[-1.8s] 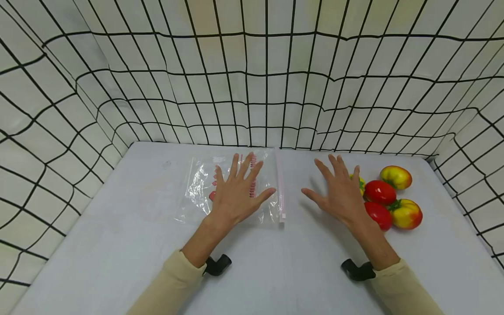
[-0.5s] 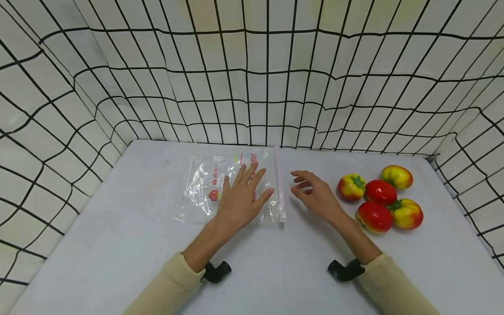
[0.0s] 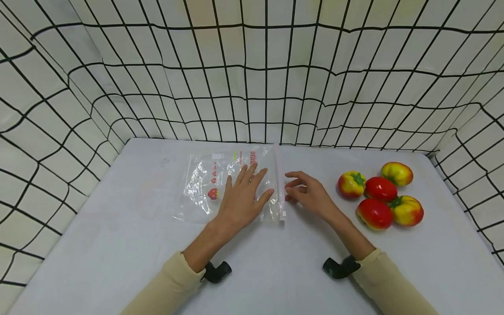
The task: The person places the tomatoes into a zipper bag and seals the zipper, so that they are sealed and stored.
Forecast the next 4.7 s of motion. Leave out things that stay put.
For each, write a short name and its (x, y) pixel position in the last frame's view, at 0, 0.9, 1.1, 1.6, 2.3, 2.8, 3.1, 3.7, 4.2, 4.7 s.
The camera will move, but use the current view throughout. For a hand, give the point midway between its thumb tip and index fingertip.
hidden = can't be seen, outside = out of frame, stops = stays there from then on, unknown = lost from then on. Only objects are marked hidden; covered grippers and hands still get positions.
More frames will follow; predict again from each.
clear plastic zipper bag: (232, 185) (232, 184) (232, 185) (233, 186) (230, 188) (230, 187) (234, 181) (240, 170) stops
left hand: (260, 180) (256, 182) (256, 178) (259, 176) (263, 187) (261, 189) (257, 189) (253, 193) (250, 185) (248, 183)

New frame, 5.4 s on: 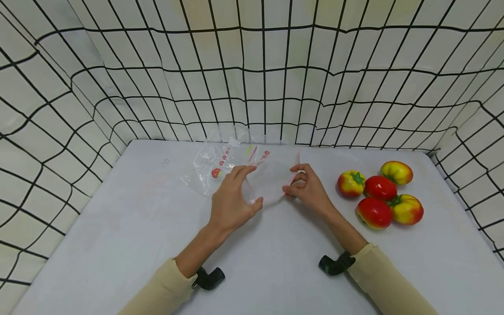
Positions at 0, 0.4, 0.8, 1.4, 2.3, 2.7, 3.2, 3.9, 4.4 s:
right hand: (277, 178) (282, 176) (292, 170) (311, 163) (333, 162) (340, 163) (343, 167) (339, 173) (334, 178)

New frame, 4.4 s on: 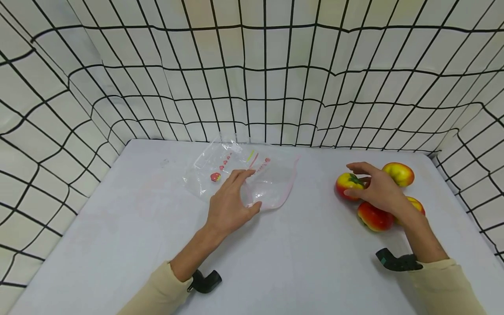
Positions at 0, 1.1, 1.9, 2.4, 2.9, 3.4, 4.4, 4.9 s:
red and yellow tomato: (349, 186) (340, 184) (323, 179) (317, 180) (311, 181) (305, 184) (296, 183) (293, 182)
right hand: (335, 180) (327, 181) (315, 178) (309, 179) (306, 183) (299, 186) (291, 186) (288, 184)

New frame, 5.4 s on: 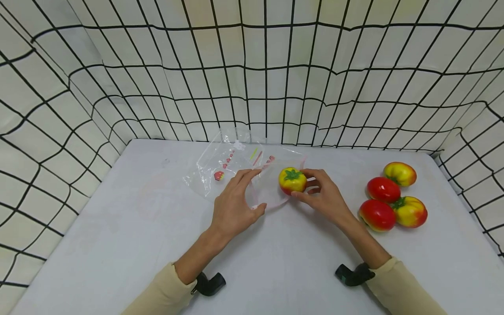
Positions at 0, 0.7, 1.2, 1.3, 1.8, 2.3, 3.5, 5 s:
red and yellow tomato: (292, 181) (290, 179) (286, 176) (285, 175) (278, 175) (273, 173) (268, 174) (268, 174)
right hand: (286, 183) (284, 181) (284, 180) (284, 180) (278, 181) (272, 182) (275, 182) (309, 179)

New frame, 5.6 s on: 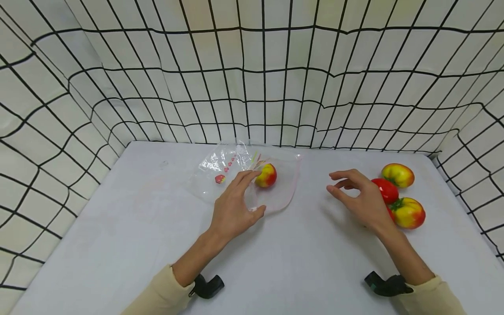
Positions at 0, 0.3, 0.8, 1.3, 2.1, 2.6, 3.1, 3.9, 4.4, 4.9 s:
red and yellow tomato: (375, 217) (375, 217) (375, 217) (375, 217) (375, 217) (374, 215) (375, 215) (364, 208) (352, 196) (342, 191)
right hand: (318, 182) (323, 183) (331, 187) (341, 192) (359, 203) (363, 209) (362, 218) (355, 210) (344, 197) (336, 191)

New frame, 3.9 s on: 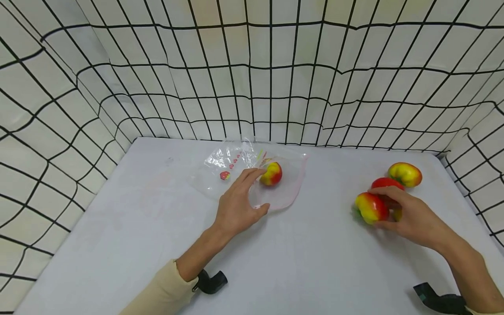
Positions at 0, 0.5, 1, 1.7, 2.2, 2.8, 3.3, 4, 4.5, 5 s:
red and yellow tomato: (372, 207) (360, 196) (350, 190) (337, 188) (322, 189) (310, 185) (306, 181) (298, 179) (294, 178) (292, 177)
right hand: (361, 209) (350, 196) (342, 190) (330, 188) (317, 191) (306, 186) (300, 181) (291, 181) (289, 180) (285, 179)

